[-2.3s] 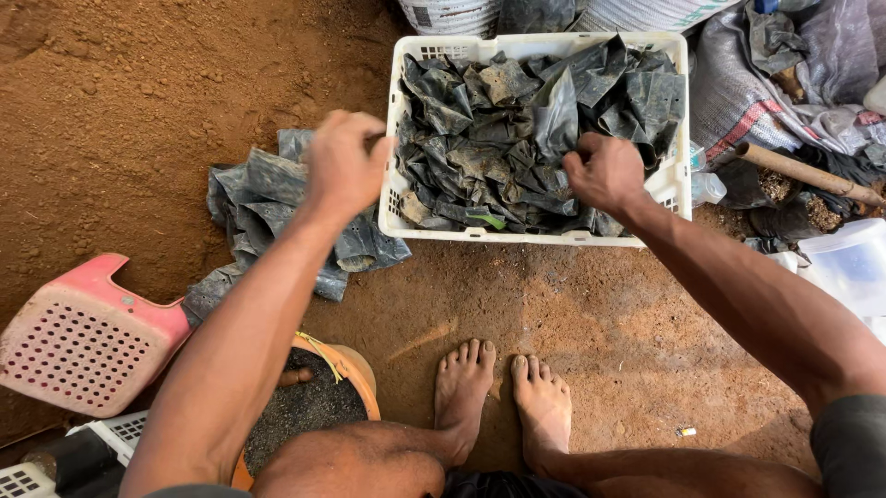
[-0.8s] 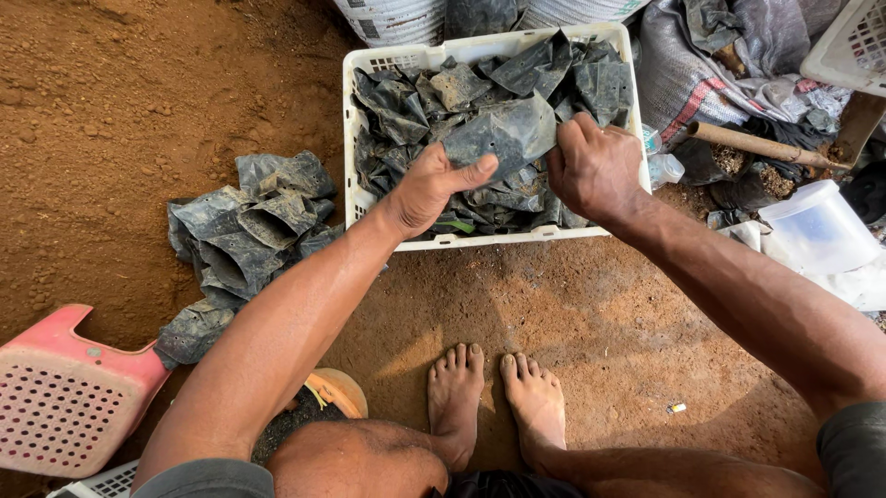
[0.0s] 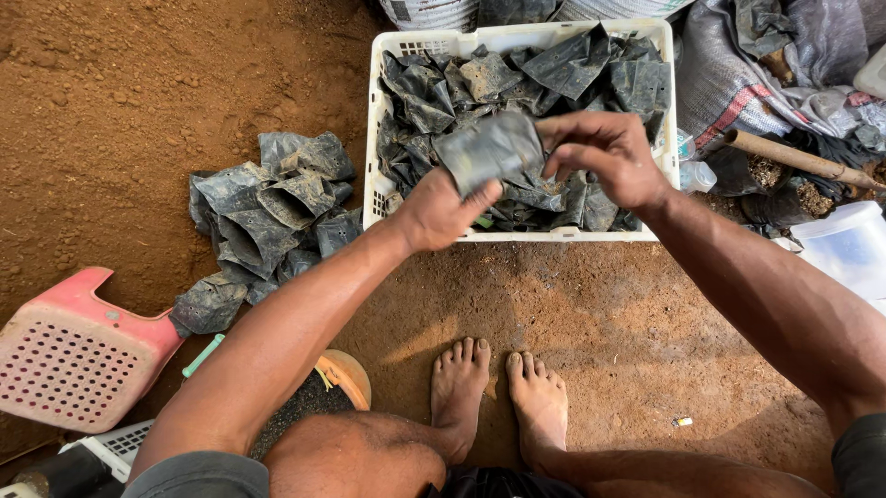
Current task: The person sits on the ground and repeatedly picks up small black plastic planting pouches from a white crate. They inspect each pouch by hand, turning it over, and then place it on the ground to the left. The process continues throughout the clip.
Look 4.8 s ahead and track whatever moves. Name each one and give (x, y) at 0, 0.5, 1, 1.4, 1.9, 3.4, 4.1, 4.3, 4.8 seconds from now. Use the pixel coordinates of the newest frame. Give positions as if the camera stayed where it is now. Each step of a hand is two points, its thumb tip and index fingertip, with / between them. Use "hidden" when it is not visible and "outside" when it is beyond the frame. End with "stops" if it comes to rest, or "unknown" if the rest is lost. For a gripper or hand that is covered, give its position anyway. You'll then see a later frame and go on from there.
black plastic planting pouch: (487, 152) (420, 138) (314, 168) (243, 189) stops
black plastic planting pouch: hidden hidden hidden (585, 137) (563, 144) (557, 65) (531, 117) (536, 123) (541, 108)
left hand: (491, 182)/(507, 165) (376, 114)/(411, 130) (301, 127)/(259, 116) (529, 162)/(522, 113) (502, 127)/(499, 139) (519, 96)/(513, 100) (464, 113)/(477, 124) (466, 105)/(485, 118) (537, 115)/(485, 95)
right hand: (564, 140)/(547, 129) (581, 157)/(567, 153) (540, 180)/(537, 172) (628, 101)/(636, 120) (615, 95)/(605, 128) (616, 53)/(605, 85) (601, 105)/(590, 102) (598, 78)/(618, 117) (589, 92)/(591, 120)

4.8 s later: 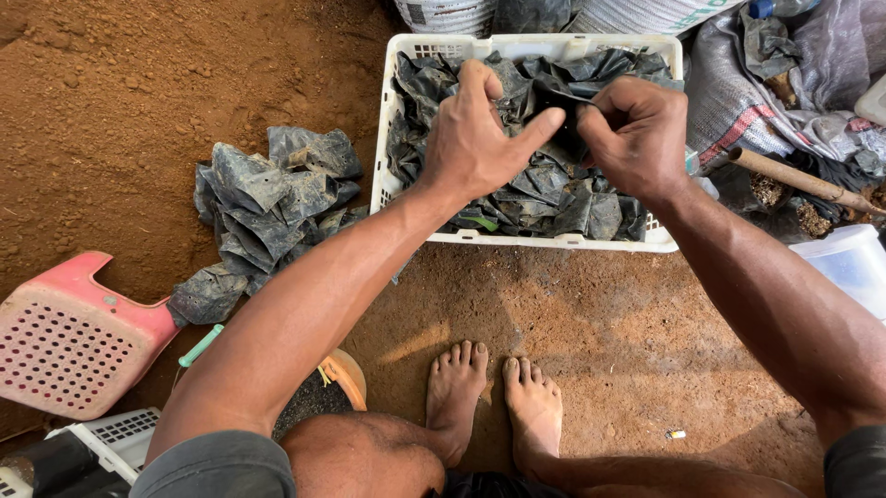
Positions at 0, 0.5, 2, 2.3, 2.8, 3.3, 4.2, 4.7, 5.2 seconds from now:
black plastic planting pouch: (556, 113) (386, 113) (175, 268) stops
black plastic planting pouch: hidden hidden (599, 118) (582, 110) (533, 160) (514, 118) (290, 201) stops
black plastic planting pouch: hidden hidden hidden hidden (657, 109) (657, 109) (657, 109) (604, 116) (543, 136)
left hand: (546, 121)/(495, 99) (343, 90)/(361, 93) (525, 136)/(515, 136) (512, 139)/(511, 140) (468, 153)/(465, 137) (503, 302)/(500, 291) (511, 188)/(502, 185) (529, 138)/(523, 110) (513, 123)/(493, 135)
right hand: (598, 101)/(599, 129) (641, 78)/(634, 84) (646, 129)/(649, 138) (620, 124)/(633, 123) (556, 184)/(573, 166) (511, 139)/(515, 132) (647, 148)/(673, 143) (663, 123)/(662, 137) (604, 130)/(583, 122)

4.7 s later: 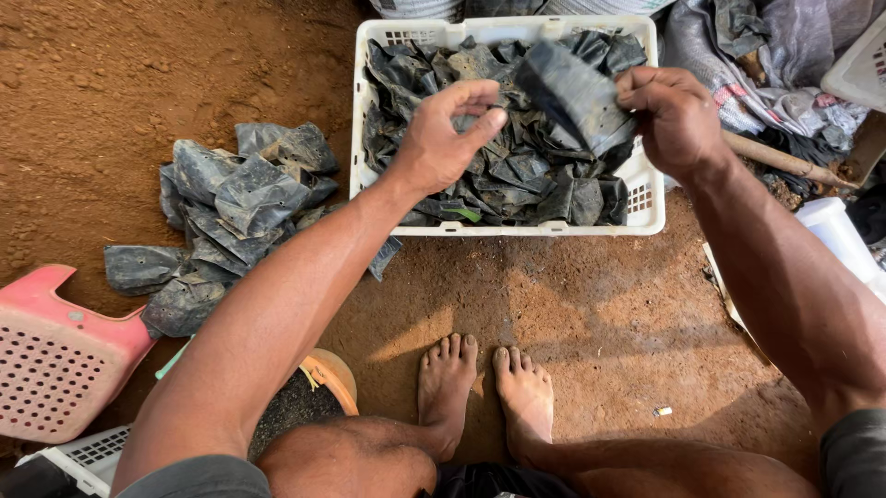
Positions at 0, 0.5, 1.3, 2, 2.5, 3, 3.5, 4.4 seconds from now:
black plastic planting pouch: (574, 97) (515, 118) (505, 124) (510, 145) (505, 156) (528, 151) (506, 143) (491, 129)
left hand: (502, 120)/(495, 93) (485, 106)/(466, 119) (494, 154)/(470, 103) (485, 117)/(475, 100) (490, 135)/(476, 153) (516, 202)/(497, 200) (446, 127)/(468, 150) (443, 143)/(439, 182)
right hand: (630, 102)/(631, 116) (574, 110)/(554, 103) (546, 136)/(545, 146) (557, 142)/(564, 150) (555, 140)/(559, 150) (583, 125)/(586, 133) (565, 150)/(575, 149) (554, 97)/(525, 118)

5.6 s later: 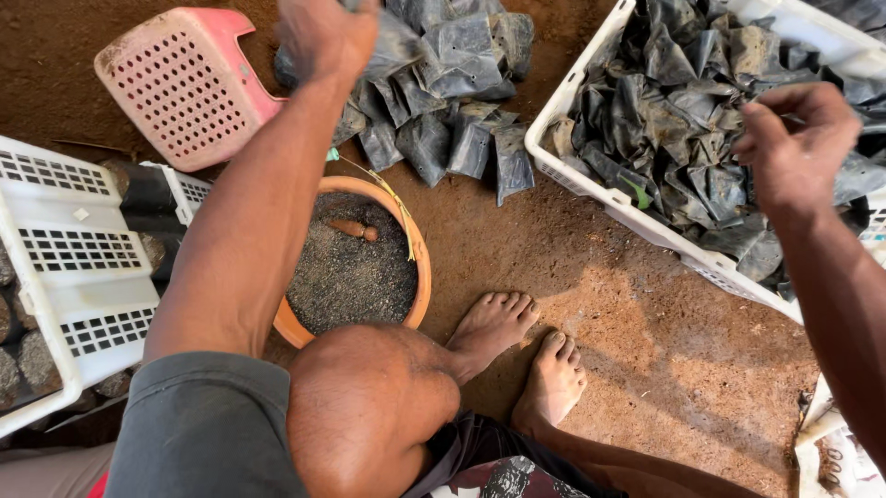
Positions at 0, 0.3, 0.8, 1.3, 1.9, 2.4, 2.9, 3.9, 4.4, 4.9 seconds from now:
black plastic planting pouch: hidden hidden (811, 203) (853, 196) (817, 182) outside (869, 201) (840, 200) (860, 238) (781, 226)
right hand: (757, 115)/(764, 113) (797, 141)/(805, 139) (868, 225)/(857, 212) (819, 215)/(815, 223) (833, 213)/(822, 216) outside outside outside (865, 223)/(848, 211) (795, 202)/(787, 193)

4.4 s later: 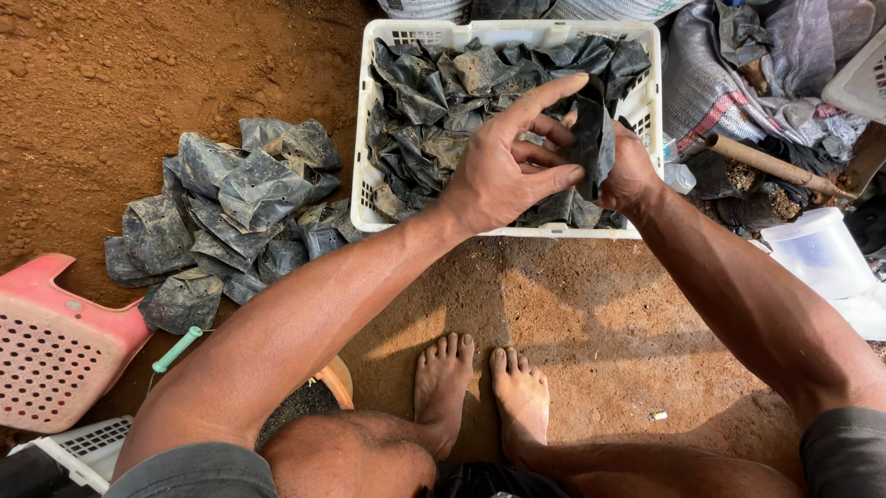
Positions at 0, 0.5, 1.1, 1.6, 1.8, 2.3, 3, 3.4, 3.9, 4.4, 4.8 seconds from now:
black plastic planting pouch: (591, 136) (549, 155) (246, 158) (276, 200) stops
black plastic planting pouch: hidden hidden hidden (521, 110) (531, 116) (586, 139) (612, 123) (620, 111) (609, 122) (613, 136) (625, 148)
left hand: (575, 173)/(578, 85) (516, 148)/(524, 146) (225, 155)/(206, 149) (430, 151)/(409, 131) (519, 148)/(500, 129) (554, 142)/(552, 109) (534, 90)/(499, 127) (569, 116)/(550, 123) (583, 124)/(544, 155) (591, 196)/(593, 175) (606, 210)/(599, 170)
right hand: (583, 126)/(565, 125) (538, 137)/(529, 134) (531, 105)/(525, 89) (548, 119)/(560, 126) (554, 137)/(571, 139) (608, 107)/(610, 131) (667, 103)/(660, 123) (662, 105)/(654, 123) (645, 124)/(643, 126) (626, 137)/(615, 135) (633, 137)/(623, 134)

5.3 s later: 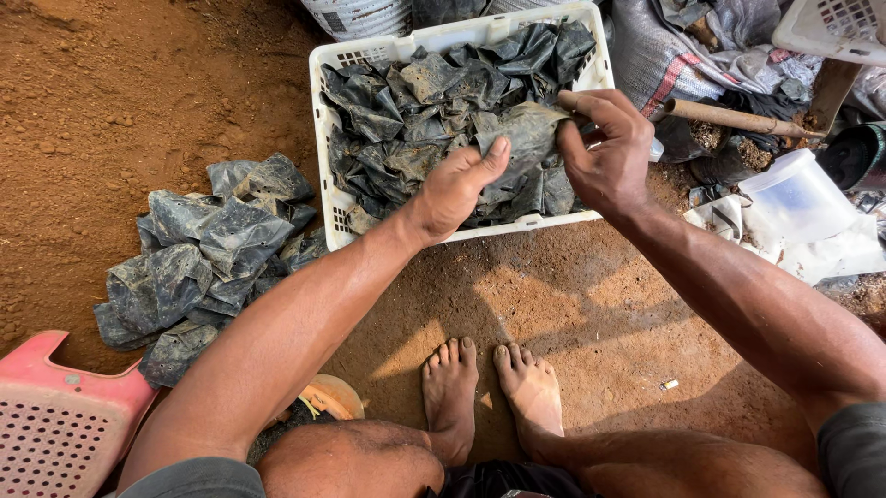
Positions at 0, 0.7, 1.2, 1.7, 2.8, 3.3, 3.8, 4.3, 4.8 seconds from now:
black plastic planting pouch: (522, 141) (513, 153) (524, 165) (538, 157) (248, 211) (122, 327) stops
black plastic planting pouch: hidden hidden hidden hidden hidden (519, 117) (508, 152) (505, 159) (483, 134)
left hand: (506, 144)/(495, 188) (491, 128)/(541, 133) (506, 139)/(535, 155) (520, 171)/(499, 146) (231, 203)/(217, 202) (416, 182)/(397, 160) (501, 139)/(499, 84) (475, 131)/(464, 131) (439, 113)/(430, 126)
right hand: (567, 113)/(560, 103) (548, 139)/(531, 139) (543, 148)/(533, 152) (553, 149)/(542, 152) (547, 161)/(512, 163) (537, 98)/(543, 114) (523, 118)/(534, 134) (548, 95)/(532, 117) (536, 135)/(537, 140)

